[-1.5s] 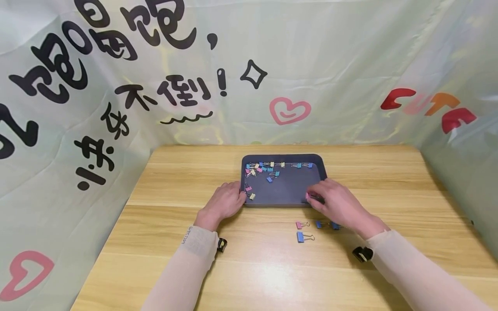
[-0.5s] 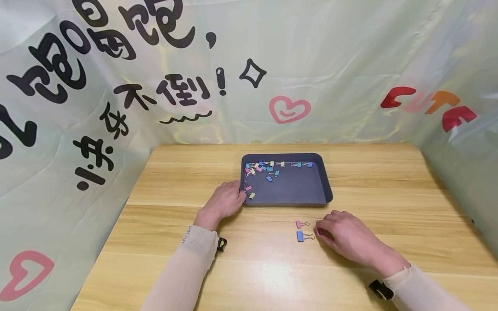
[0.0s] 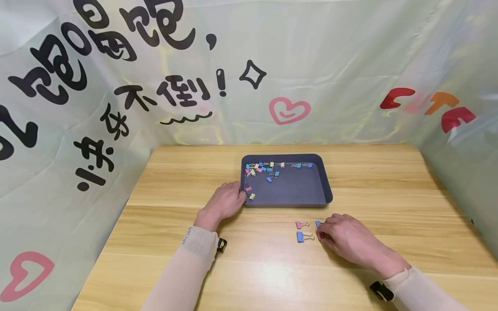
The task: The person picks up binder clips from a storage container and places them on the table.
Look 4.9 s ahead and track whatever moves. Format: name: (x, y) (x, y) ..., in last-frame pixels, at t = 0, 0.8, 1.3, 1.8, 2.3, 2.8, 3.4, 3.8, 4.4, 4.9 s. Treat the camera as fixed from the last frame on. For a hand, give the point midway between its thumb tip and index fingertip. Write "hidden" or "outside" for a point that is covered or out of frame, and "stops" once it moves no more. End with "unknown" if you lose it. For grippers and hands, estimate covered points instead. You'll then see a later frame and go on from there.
blue binder clip: (310, 165) (310, 165) (310, 165) hidden hidden hidden hidden (301, 175) (300, 178) (300, 180)
right hand: (326, 241) (325, 236) (326, 182) (312, 167) (311, 169) (311, 169) (310, 169) (307, 171) (305, 177) (307, 182)

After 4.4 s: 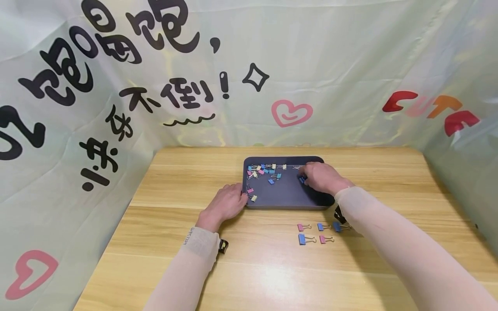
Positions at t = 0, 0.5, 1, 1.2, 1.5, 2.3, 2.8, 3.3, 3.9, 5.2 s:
blue binder clip: (302, 181) (302, 182) (323, 206) (331, 219) (341, 234) (341, 239) stops
teal binder clip: (301, 167) (301, 167) (301, 167) (301, 167) (301, 167) (301, 167) (301, 167) (301, 167) (300, 168) (296, 177)
right hand: (307, 179) (309, 184) (328, 207) (335, 220) (345, 236) (347, 242) (347, 223) (323, 181) (304, 169) (299, 178)

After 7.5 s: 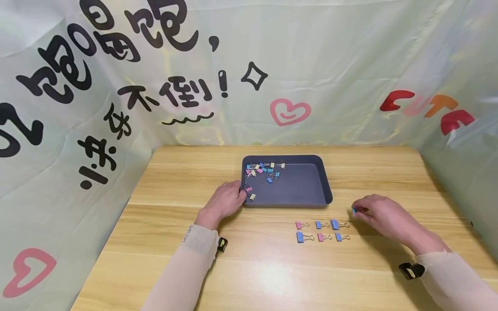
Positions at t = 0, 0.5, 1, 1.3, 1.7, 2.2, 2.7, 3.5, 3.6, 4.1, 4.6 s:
teal binder clip: (354, 211) (353, 221) stops
pale yellow binder clip: (282, 165) (282, 165) (282, 165) (282, 165) (282, 165) (282, 165) (282, 165) (282, 165) (283, 166) (287, 170) (290, 178)
right hand: (357, 213) (357, 225) (357, 226) (358, 226) (356, 225) (354, 207) (319, 178) (291, 168) (289, 168) (291, 170) (295, 172)

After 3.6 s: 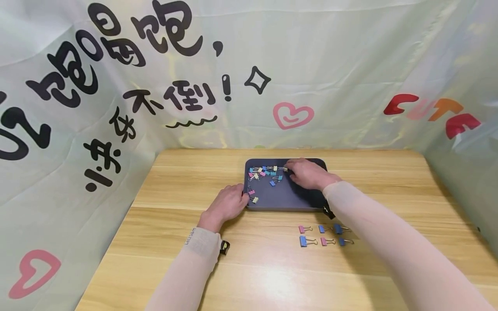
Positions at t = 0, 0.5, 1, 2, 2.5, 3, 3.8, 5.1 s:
pale yellow binder clip: (286, 169) (290, 174) (293, 181) (291, 183) (292, 184) (293, 182) (329, 196) (361, 239)
right hand: (292, 171) (294, 173) (298, 175) (294, 184) (296, 185) (298, 184) (334, 199) (366, 243)

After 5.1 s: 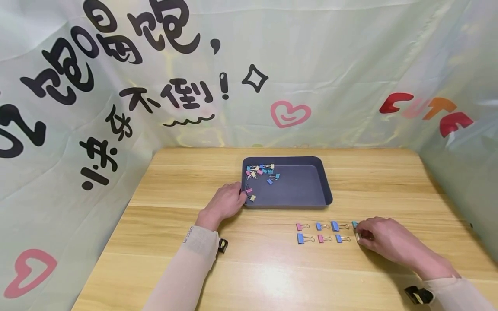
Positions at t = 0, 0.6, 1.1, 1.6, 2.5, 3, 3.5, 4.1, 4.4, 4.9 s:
right hand: (362, 240) (363, 240) (359, 234) (349, 199) (330, 182) stops

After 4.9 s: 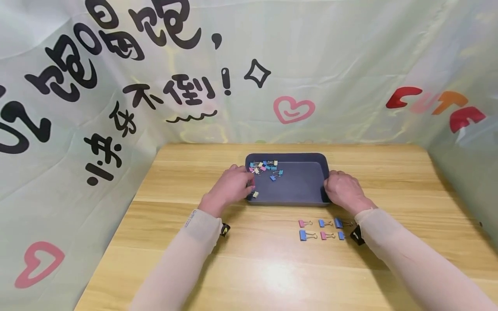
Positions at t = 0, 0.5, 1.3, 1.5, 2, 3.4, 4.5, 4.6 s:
pale yellow binder clip: (255, 194) (256, 195) (257, 195) (259, 193) (258, 183) (285, 222) stops
left hand: (256, 188) (261, 192) (261, 192) (262, 194) (263, 187) (289, 225) stops

